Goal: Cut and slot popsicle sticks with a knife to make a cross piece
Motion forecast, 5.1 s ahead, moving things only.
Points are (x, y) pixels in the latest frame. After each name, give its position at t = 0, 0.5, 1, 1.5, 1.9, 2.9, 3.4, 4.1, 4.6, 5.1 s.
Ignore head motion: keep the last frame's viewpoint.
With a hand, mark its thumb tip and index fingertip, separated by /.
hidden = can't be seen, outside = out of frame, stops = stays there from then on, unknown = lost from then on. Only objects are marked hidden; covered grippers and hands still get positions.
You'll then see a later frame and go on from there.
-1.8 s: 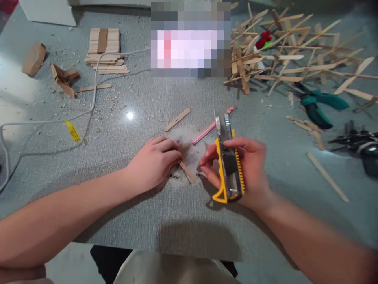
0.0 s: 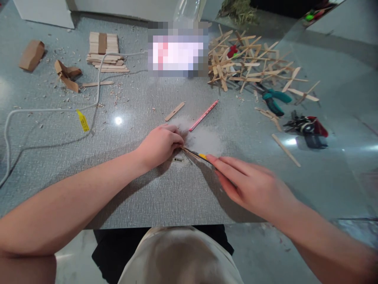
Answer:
yellow utility knife: (211, 162) (210, 162) (205, 162) (209, 152) (207, 150) (202, 149) (210, 157) (229, 134) (226, 132) (225, 130)
wooden popsicle stick: (191, 153) (189, 151) (189, 146) (191, 137) (190, 131) (189, 129) (189, 143) (205, 129) stops
left hand: (181, 144)/(183, 150) (179, 145)/(182, 151) (179, 141)/(179, 145) (181, 135)/(182, 138) (180, 134)/(182, 138) (174, 133)/(178, 136) (178, 139)/(181, 141) (196, 116)/(199, 120) (195, 118)/(197, 125) (193, 118)/(196, 126)
right hand: (222, 172)/(206, 159) (221, 172)/(203, 163) (209, 173)/(205, 156) (204, 159)/(214, 160) (203, 155)/(209, 148) (197, 153)/(204, 145) (222, 167)/(198, 152) (233, 140)/(218, 127) (231, 138)/(215, 127) (228, 136)/(213, 129)

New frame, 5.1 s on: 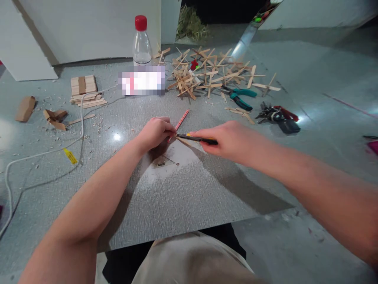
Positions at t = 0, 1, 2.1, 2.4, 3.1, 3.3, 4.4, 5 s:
yellow utility knife: (198, 139) (198, 143) (197, 143) (195, 140) (196, 141) (197, 142) (212, 142) (217, 152)
wooden popsicle stick: (183, 142) (184, 142) (184, 142) (183, 142) (184, 142) (184, 142) (202, 124) (212, 140)
left hand: (170, 133)/(175, 139) (170, 133)/(175, 136) (171, 133)/(175, 136) (169, 132)/(175, 135) (170, 132)/(175, 136) (171, 133)/(175, 136) (183, 131)/(186, 130) (187, 150)/(194, 152)
right hand: (201, 144)/(188, 140) (202, 148)/(188, 139) (200, 148)/(187, 140) (202, 146)/(187, 139) (201, 148)/(187, 139) (202, 149)/(188, 140) (210, 149)/(213, 139) (210, 157)/(218, 150)

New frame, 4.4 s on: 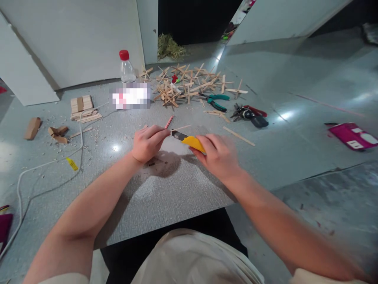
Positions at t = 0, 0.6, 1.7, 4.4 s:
yellow utility knife: (193, 142) (198, 149) (196, 142) (186, 143)
wooden popsicle stick: (180, 128) (189, 140) hidden (179, 148)
left hand: (166, 135)/(169, 134) (170, 150)/(176, 151) (143, 121)/(146, 127) (171, 145)/(172, 149)
right hand: (191, 148)/(194, 139) (192, 154)/(198, 148) (189, 148)/(195, 143) (196, 148)/(185, 144)

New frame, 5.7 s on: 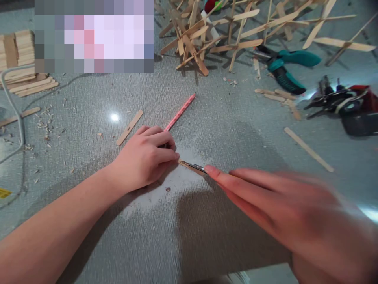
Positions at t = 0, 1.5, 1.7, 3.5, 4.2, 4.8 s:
yellow utility knife: (207, 172) (204, 170) (201, 167) hidden (229, 178) (222, 177)
left hand: (175, 157)/(174, 164) (183, 175)/(173, 175) (186, 181)/(173, 173) (180, 176)/(171, 171) (179, 172)/(171, 173) (169, 155)/(170, 164)
right hand: (241, 185)/(209, 175) (233, 180)/(201, 169) (239, 183)/(201, 171) unknown

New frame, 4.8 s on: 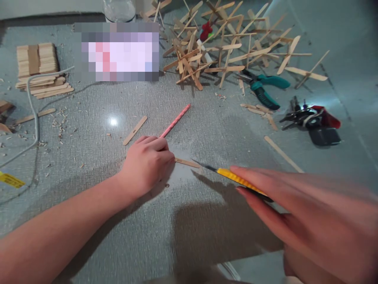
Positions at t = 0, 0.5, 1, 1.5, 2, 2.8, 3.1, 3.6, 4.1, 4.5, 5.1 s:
yellow utility knife: (214, 174) (210, 173) (208, 172) (206, 175) (202, 172) (204, 171) (204, 171) (206, 173) (231, 184) (214, 175) (212, 175)

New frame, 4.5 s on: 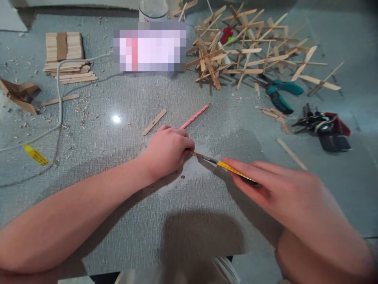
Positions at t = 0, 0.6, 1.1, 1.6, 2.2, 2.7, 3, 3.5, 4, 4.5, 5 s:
yellow utility knife: (232, 169) (229, 168) (221, 166) (218, 162) (229, 156) (234, 144) (217, 146) (218, 147) (210, 143) (207, 143) (206, 142)
wooden popsicle stick: (199, 155) (203, 156) (204, 154) (204, 153) (204, 138) (210, 121) (208, 128) (211, 131) (205, 124) (201, 124) (199, 123)
left hand: (189, 150)/(190, 156) (190, 150)/(192, 157) (188, 150)/(189, 156) (188, 149)/(188, 156) (187, 137)/(188, 140) (190, 129)/(187, 130) (195, 136)/(190, 137) (199, 142)/(194, 144) (193, 141)/(186, 147) (191, 142)/(185, 150) (189, 142)/(185, 149)
right hand: (235, 177)/(221, 162) (232, 176)/(217, 163) (236, 175)/(220, 163) (239, 169)/(218, 159) (224, 164)/(227, 151) (244, 153)/(237, 146) (221, 154)/(218, 147) (207, 148)/(215, 150) (198, 143)/(206, 143) (196, 141)/(205, 141) (195, 139)/(205, 141)

